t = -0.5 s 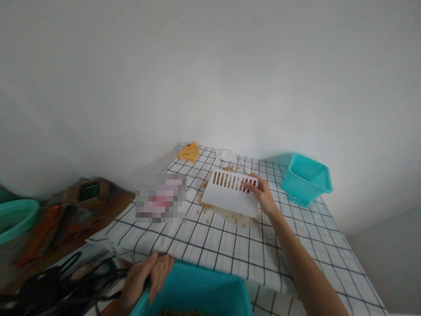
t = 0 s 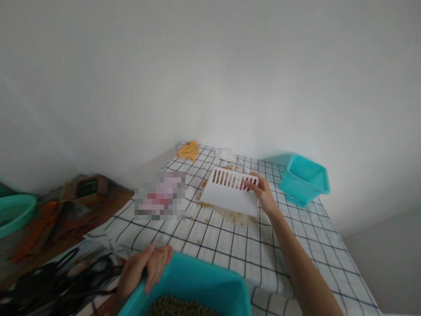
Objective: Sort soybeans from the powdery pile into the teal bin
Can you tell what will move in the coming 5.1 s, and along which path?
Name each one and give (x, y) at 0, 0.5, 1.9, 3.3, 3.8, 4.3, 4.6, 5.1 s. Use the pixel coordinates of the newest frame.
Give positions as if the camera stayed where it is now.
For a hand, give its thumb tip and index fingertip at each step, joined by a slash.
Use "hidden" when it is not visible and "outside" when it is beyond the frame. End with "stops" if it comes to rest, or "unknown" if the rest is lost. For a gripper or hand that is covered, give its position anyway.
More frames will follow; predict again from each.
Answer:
white slotted plastic scraper: (230, 190) (227, 200) (240, 180) (241, 180) (253, 180) (249, 182) (247, 185) (241, 185)
right hand: (244, 182)/(246, 186) (239, 189)/(241, 190) (256, 174)/(257, 178) (257, 178)/(259, 179) (271, 171)/(270, 177) (267, 171)/(265, 176) (264, 171)/(264, 178) (258, 171)/(257, 180)

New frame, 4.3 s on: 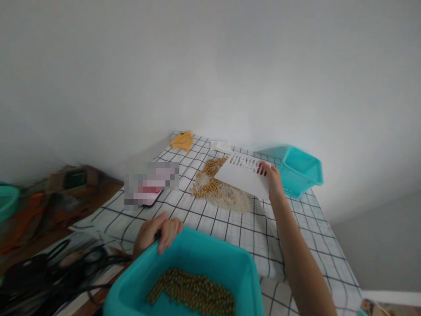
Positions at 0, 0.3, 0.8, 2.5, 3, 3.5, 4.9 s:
white slotted plastic scraper: (244, 174) (242, 176) (236, 176) (246, 212) (236, 222) (250, 185) (241, 187)
teal plastic bin with soybeans: (187, 281) (190, 282) (183, 286) (186, 313) outside (186, 303) (192, 277)
left hand: (168, 212)/(155, 250) (167, 212)/(155, 250) (159, 224)/(147, 268) (151, 248)/(146, 292) (144, 250)/(136, 296) (149, 228)/(149, 272) (157, 227)/(148, 270)
right hand: (262, 162)/(260, 168) (259, 162)/(259, 170) (253, 162)/(252, 171) (266, 200)/(266, 208) (260, 207)/(261, 215) (271, 180)/(270, 183) (265, 177)/(260, 184)

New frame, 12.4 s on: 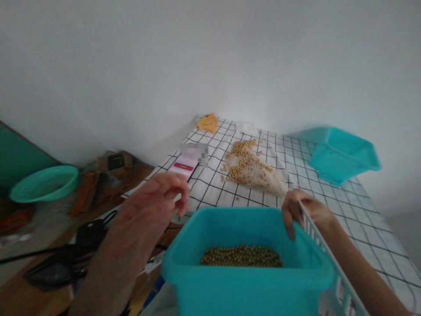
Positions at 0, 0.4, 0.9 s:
white slotted plastic scraper: (331, 265) (329, 261) (325, 258)
left hand: (175, 196)/(173, 192) (193, 196)/(188, 199) (189, 199)/(193, 218)

